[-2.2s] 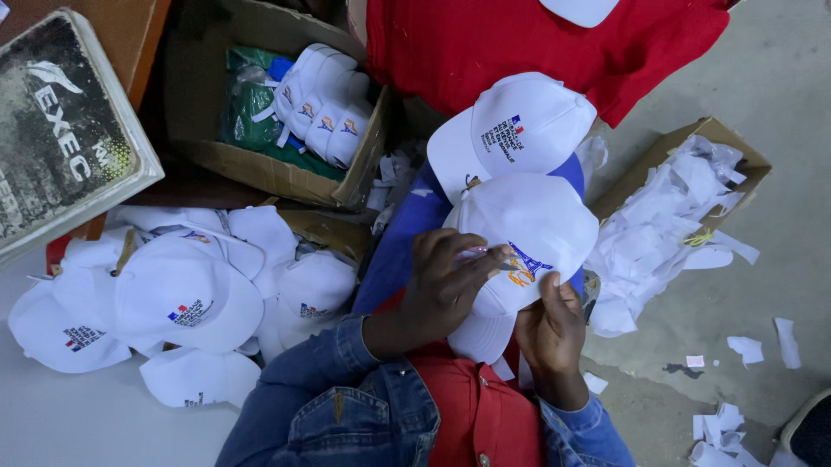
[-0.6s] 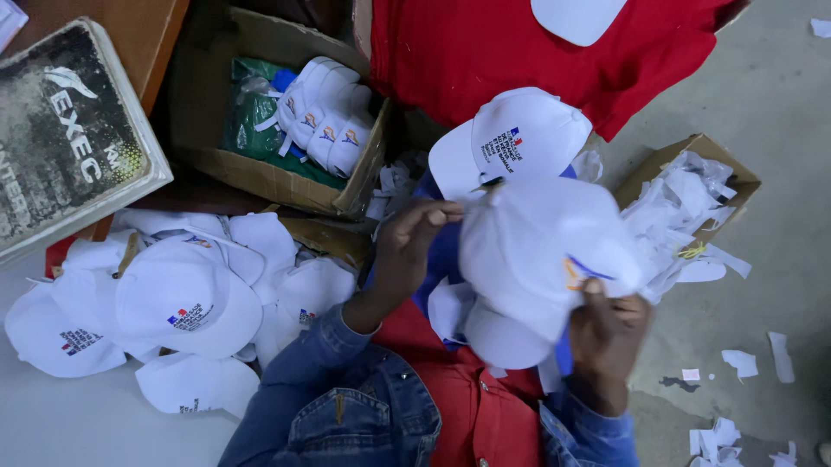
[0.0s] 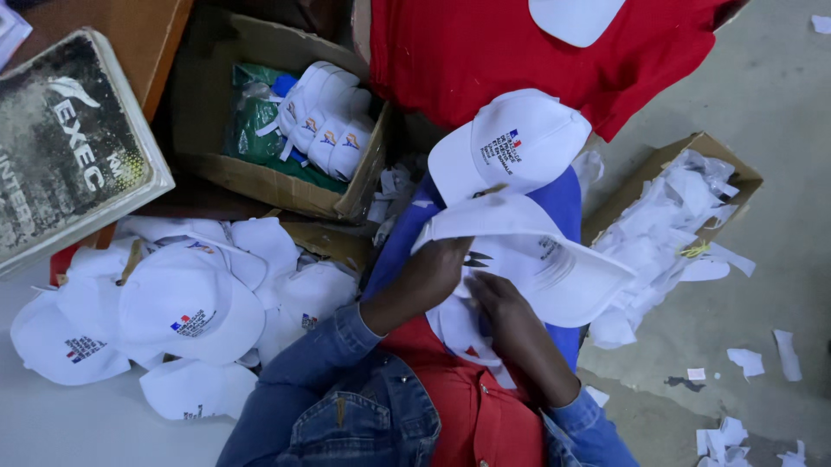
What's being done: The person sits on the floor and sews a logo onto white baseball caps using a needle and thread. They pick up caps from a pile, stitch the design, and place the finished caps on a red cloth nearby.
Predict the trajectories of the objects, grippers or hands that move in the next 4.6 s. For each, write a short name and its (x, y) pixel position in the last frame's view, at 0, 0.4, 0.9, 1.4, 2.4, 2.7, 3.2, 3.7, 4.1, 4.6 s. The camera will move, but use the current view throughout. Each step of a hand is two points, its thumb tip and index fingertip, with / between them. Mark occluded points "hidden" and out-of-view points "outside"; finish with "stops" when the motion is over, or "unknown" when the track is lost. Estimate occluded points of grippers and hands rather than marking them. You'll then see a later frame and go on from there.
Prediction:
white embroidered baseball cap: (526, 257) (522, 254) (517, 248) (523, 257) (534, 244) (520, 253) (498, 231) (510, 257) stops
small thread snips: (474, 258) (479, 253) hidden hidden hidden hidden (443, 213) (446, 259) (448, 300) (467, 285)
torn white backing scrap: hidden hidden (471, 270) (479, 278) (368, 372) (419, 331) stops
torn white backing scrap: hidden hidden hidden hidden hidden (506, 249) (567, 295) hidden hidden hidden
left hand: (475, 265)/(486, 253) (470, 257)/(480, 249) (482, 247)/(479, 260) (496, 269)/(487, 264) (396, 347)/(401, 348) (474, 307)/(482, 298) (462, 237)/(455, 233) (488, 264)/(493, 260) (454, 296)/(461, 291) (479, 286)/(476, 288)
right hand: (478, 298)/(473, 278) (490, 272)/(502, 232) (498, 245)/(501, 255) (500, 252)/(492, 265) (525, 233)/(513, 242) (494, 248)/(494, 240) (564, 267)/(556, 257) (532, 297)/(518, 298) (511, 299)/(501, 285) (484, 284)/(482, 286)

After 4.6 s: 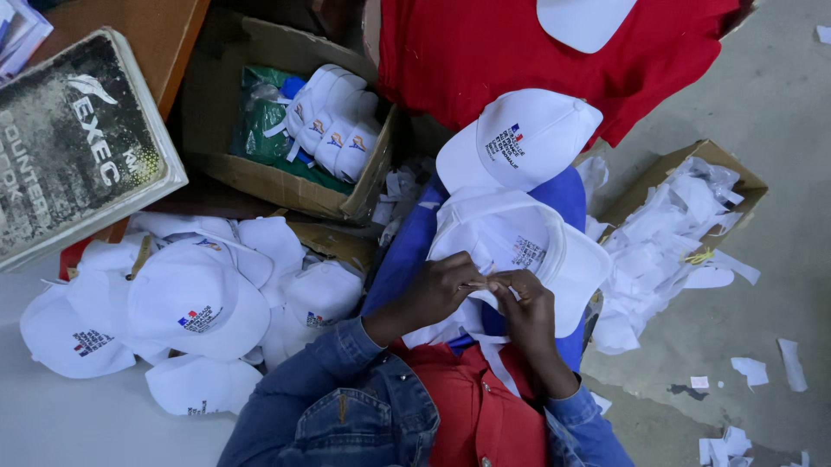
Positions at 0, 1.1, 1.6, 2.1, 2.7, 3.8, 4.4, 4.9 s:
white embroidered baseball cap: (517, 256) (525, 240) (518, 246) (518, 249) (516, 246) (507, 259) stops
small thread snips: (473, 284) (446, 234) (453, 262) (453, 262) (455, 269) (455, 282) (447, 284) (438, 280)
left hand: (484, 285)/(482, 287) (461, 245)/(463, 219) (447, 273)/(461, 254) (440, 270)/(453, 259) (445, 267)/(456, 266) (448, 292)/(454, 293) (443, 304)/(454, 288) (431, 293)/(441, 274)
right hand: (489, 284)/(487, 285) (488, 251)/(485, 256) (475, 265)/(472, 267) (474, 267)/(473, 265) (470, 286)/(465, 278) (462, 314)/(458, 297) (454, 313)/(449, 304) (524, 297)/(522, 290)

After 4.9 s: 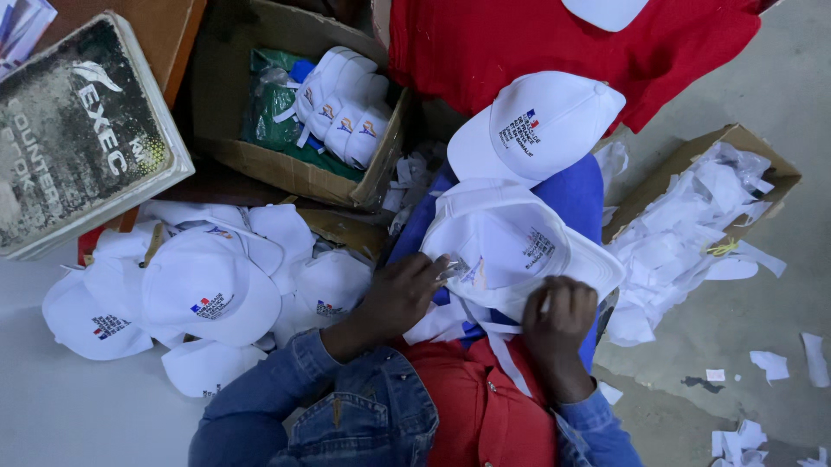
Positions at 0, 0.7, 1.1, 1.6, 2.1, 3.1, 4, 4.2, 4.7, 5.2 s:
white embroidered baseball cap: (517, 249) (517, 252) (519, 251) (520, 253) (515, 256) (512, 253) (514, 252) (521, 250) (562, 234) (268, 270)
small thread snips: (448, 272) (458, 281) (460, 284) (468, 287) (470, 290) (477, 288) (475, 278) (452, 264) (454, 273) (427, 237)
left hand: (441, 286)/(451, 266) (450, 292)/(463, 280) (455, 290)/(466, 280) (464, 294)/(469, 284) (466, 295)/(466, 291) (468, 290)/(469, 292) (469, 306)/(476, 277) (459, 276)/(463, 264) (483, 287)/(470, 225) (323, 241)/(327, 238)
right hand: (537, 291)/(535, 284) (487, 287)/(488, 289) (486, 293)/(487, 290) (490, 291)/(492, 289) (495, 286)/(494, 289) (494, 280)/(492, 288) (523, 272)/(513, 274) (488, 308)/(493, 267) (546, 274)/(541, 259) (559, 228)/(551, 223)

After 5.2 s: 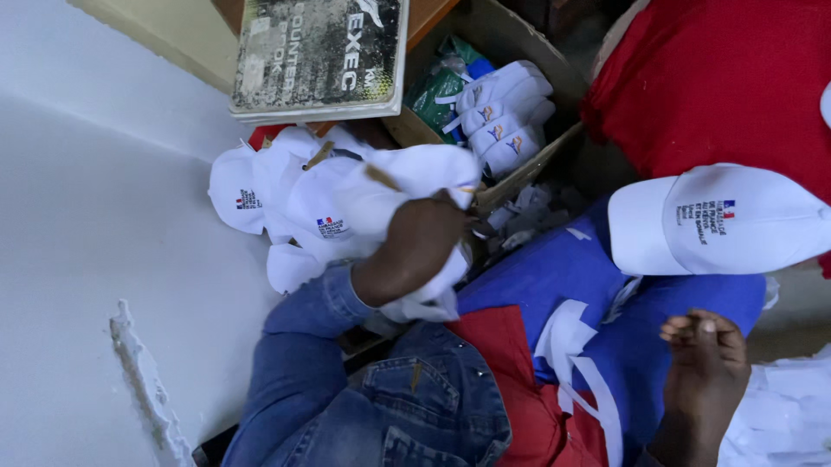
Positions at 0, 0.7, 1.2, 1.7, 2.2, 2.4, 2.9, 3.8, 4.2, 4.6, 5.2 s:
white embroidered baseball cap: (409, 221) (341, 263) stops
white embroidered baseball cap: (717, 221) (717, 221) (743, 285) (683, 333) (691, 334) (700, 337) (696, 336) (693, 334) (684, 324) (679, 316) (682, 317)
small thread snips: (571, 262) (546, 220) (586, 223) (607, 243) (671, 326) (671, 329) (674, 327) (670, 321) (680, 338) stops
left hand: (455, 219)/(460, 219) (560, 230)/(557, 218) (611, 246)/(616, 231) (603, 267)/(616, 228) (657, 333)/(695, 316) (652, 332)/(695, 320) (653, 329)/(699, 323) (657, 323)/(691, 318) (659, 348)/(692, 330) (661, 342)/(682, 327) (667, 345)/(689, 329)
right hand: (707, 321)/(697, 312) (693, 284)/(693, 279) (823, 351)/(775, 299) (754, 364)/(732, 328) (738, 354)/(720, 326) (709, 341)/(719, 326) (708, 343)/(715, 336) (721, 337)/(714, 325) (743, 350)/(722, 328) (725, 349)/(701, 336) (722, 347)/(693, 335)

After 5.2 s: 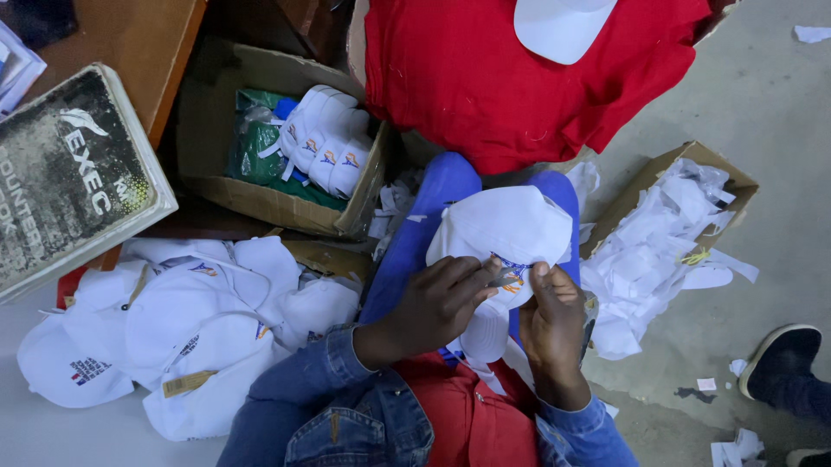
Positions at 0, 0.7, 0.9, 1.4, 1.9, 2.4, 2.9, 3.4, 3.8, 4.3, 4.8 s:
left hand: (495, 290)/(502, 268) (481, 288)/(497, 272) (480, 287)/(500, 270) (484, 287)/(502, 266) (469, 281)/(493, 270) (483, 289)/(500, 264) (486, 289)/(498, 267) (481, 292)/(493, 281) (488, 294)/(495, 278) (485, 297)/(496, 280) (485, 290)/(496, 267)

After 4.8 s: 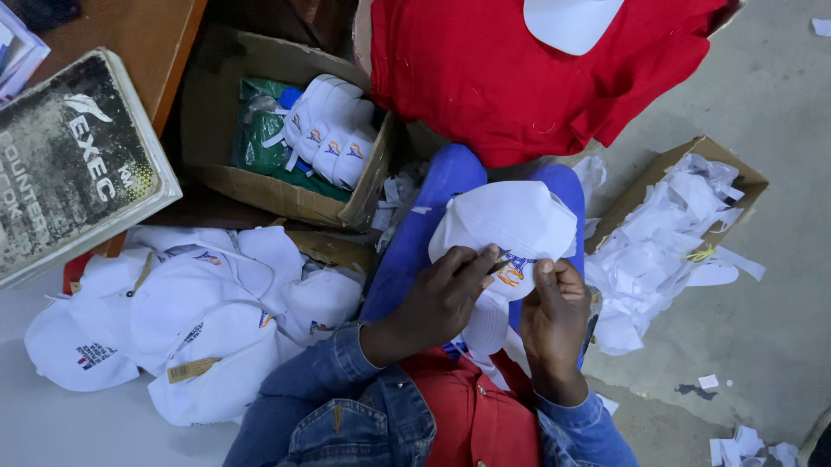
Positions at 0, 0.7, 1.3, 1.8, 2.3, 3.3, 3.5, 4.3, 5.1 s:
left hand: (489, 281)/(501, 258) (493, 283)/(507, 273) (480, 268)/(480, 236) (493, 279)/(495, 238) (503, 285)/(510, 255) (499, 277)/(510, 253) (499, 276)/(513, 251) (500, 285)/(504, 258) (491, 281)/(504, 257)
right hand: (544, 261)/(532, 267) (545, 264)/(534, 270) (562, 254)/(546, 255) (563, 257)/(546, 258) (565, 260)/(547, 263) (561, 263)/(544, 258) (563, 262)/(547, 258) (573, 255)/(553, 254) (569, 256)/(550, 249)

